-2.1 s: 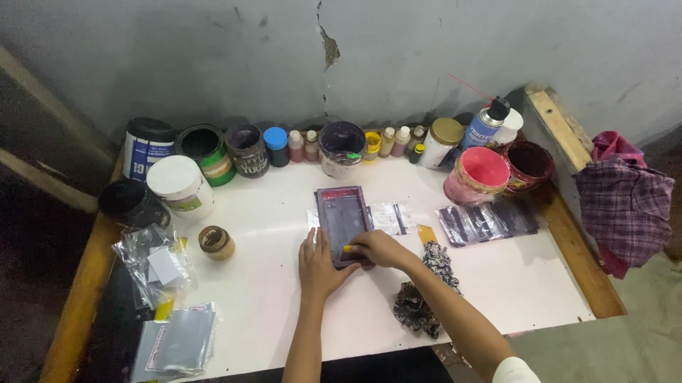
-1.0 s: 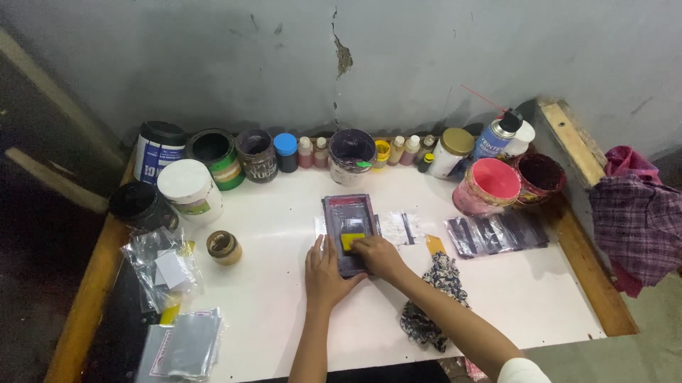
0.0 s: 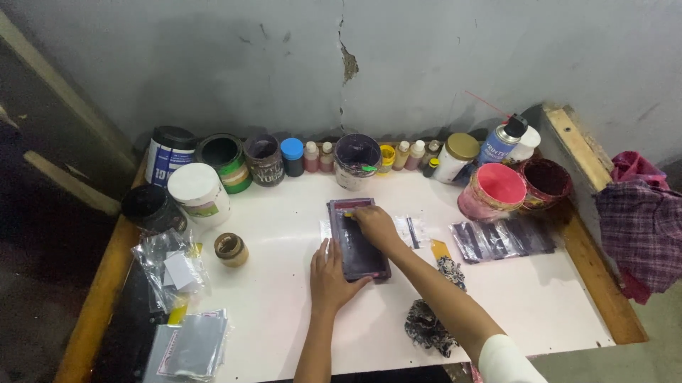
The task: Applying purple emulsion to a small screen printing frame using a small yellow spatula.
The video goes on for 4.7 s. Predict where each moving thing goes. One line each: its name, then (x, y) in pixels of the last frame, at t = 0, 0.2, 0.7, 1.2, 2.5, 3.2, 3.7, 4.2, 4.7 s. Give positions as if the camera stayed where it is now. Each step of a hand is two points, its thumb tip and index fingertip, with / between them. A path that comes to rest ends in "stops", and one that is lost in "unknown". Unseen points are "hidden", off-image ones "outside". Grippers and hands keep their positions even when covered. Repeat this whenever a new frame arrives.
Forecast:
small yellow spatula: (350, 215) (352, 225) (356, 245) (357, 226) (354, 261) (343, 218) (349, 257) (348, 255) (350, 249)
left hand: (373, 278)/(338, 240) (373, 279)/(338, 240) (371, 278)/(337, 240) (371, 280)/(338, 240) (370, 279)/(337, 240) (373, 279)/(338, 240) (369, 280)/(338, 239) (340, 235)/(332, 219) (339, 237)/(336, 220)
right hand: (354, 214)/(351, 213) (356, 230)/(349, 228) (362, 258)/(359, 252) (364, 228)/(363, 225) (363, 272)/(356, 261) (351, 221)/(344, 217) (358, 276)/(351, 255) (359, 280)/(350, 255) (361, 250)/(353, 249)

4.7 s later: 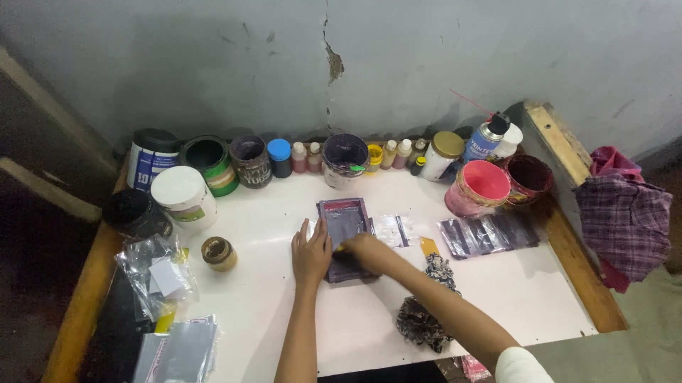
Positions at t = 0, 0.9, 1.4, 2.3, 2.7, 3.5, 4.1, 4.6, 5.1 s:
small yellow spatula: (340, 250) (347, 244) (351, 249) (339, 246) (346, 252) (341, 242) (340, 217) (335, 233) (346, 264)
right hand: (351, 250)/(343, 249) (355, 248)/(348, 243) (361, 251)/(355, 252) (345, 250)/(341, 248) (354, 256)/(349, 254) (347, 248)/(341, 245) (346, 219)/(341, 217) (339, 237)/(333, 235) (354, 265)/(348, 262)

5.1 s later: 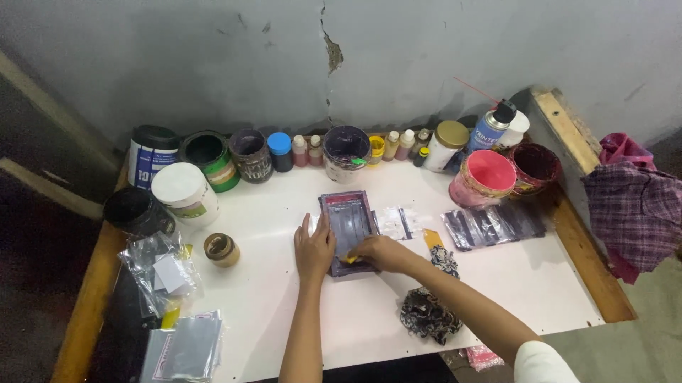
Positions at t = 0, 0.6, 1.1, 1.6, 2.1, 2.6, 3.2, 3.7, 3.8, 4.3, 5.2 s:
small yellow spatula: (350, 259) (348, 211) (357, 250) (363, 271) (366, 270) (364, 265) (347, 231) (353, 266) (351, 251) (338, 221) (347, 215)
left hand: (330, 232)/(328, 214) (330, 232)/(328, 215) (330, 232)/(327, 214) (331, 231)/(327, 214) (367, 276)/(333, 231) (373, 272)/(329, 234) stops
right hand: (357, 260)/(351, 257) (352, 213)/(348, 213) (359, 254)/(357, 252) (364, 267)/(360, 267) (364, 263)/(359, 262) (357, 255)/(354, 254) (348, 225)/(343, 223) (363, 273)/(355, 257) (354, 246)/(350, 242) (344, 218)/(341, 215) (352, 210)/(349, 210)

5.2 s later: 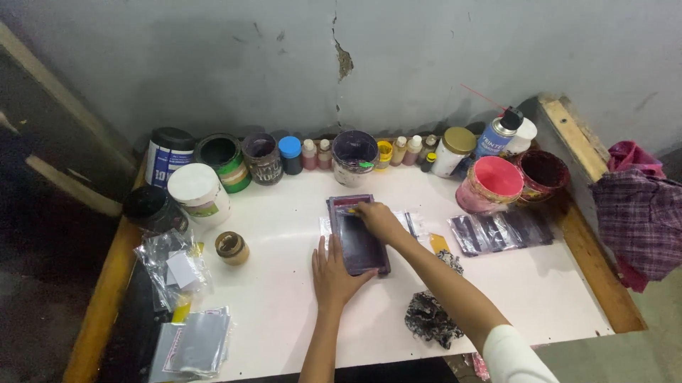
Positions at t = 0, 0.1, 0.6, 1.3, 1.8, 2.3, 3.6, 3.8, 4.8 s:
small yellow spatula: (353, 211) (352, 210) (363, 244) (405, 274) stops
small purple screen printing frame: (358, 235) (358, 235) (355, 233) (359, 236) (357, 235) (358, 234) (333, 236) (339, 235) (339, 236)
left hand: (377, 272)/(335, 233) (377, 272)/(335, 233) (376, 273)/(335, 235) (377, 285)/(335, 233) (333, 255)/(325, 245) (340, 251)/(333, 249) (311, 254)/(306, 251) (318, 253)/(313, 251) (317, 251)/(314, 249)
right hand: (358, 211)/(355, 211) (356, 208)/(355, 209) (362, 269)/(363, 251) (377, 265)/(377, 245) (431, 261)/(429, 247) (433, 258)/(425, 238) (439, 257)/(434, 238) stops

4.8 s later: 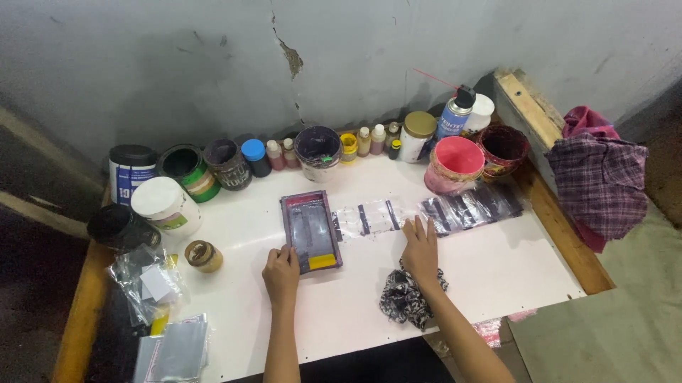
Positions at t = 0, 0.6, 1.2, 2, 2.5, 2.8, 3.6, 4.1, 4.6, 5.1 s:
small yellow spatula: (322, 262) (301, 262) (274, 243) (261, 220) (269, 253) (270, 247) (263, 219) (257, 250) (256, 210) (250, 250)
left hand: (291, 251)/(288, 248) (326, 278)/(285, 230) (328, 265)/(285, 233) stops
right hand: (414, 240)/(407, 221) (333, 273)/(326, 257) (321, 252)/(319, 250) (310, 228)/(304, 227) (324, 267)/(319, 262) (319, 252)/(316, 251) (311, 220)/(304, 221) (319, 252)/(315, 252) (305, 212)/(298, 211) (314, 255)/(304, 252)

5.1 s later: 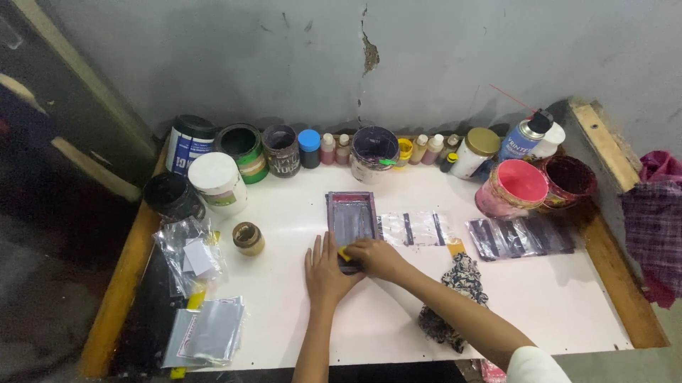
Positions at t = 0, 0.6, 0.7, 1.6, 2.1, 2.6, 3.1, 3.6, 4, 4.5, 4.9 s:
small yellow spatula: (344, 253) (350, 210) (350, 216) (352, 254) (351, 215) (348, 225) (353, 243) (347, 216) (349, 252) (351, 205) (350, 238)
left hand: (368, 274)/(332, 232) (372, 272)/(332, 232) (372, 272)/(332, 232) (339, 230)/(334, 211) stops
right hand: (354, 258)/(344, 254) (358, 212)/(351, 209) (357, 220)/(350, 216) (360, 259)/(352, 254) (354, 216)/(351, 215) (357, 229)/(347, 225) (362, 245)/(354, 243) (358, 220)/(347, 215) (358, 255)/(349, 253) (355, 206)/(349, 205) (355, 242)/(351, 241)

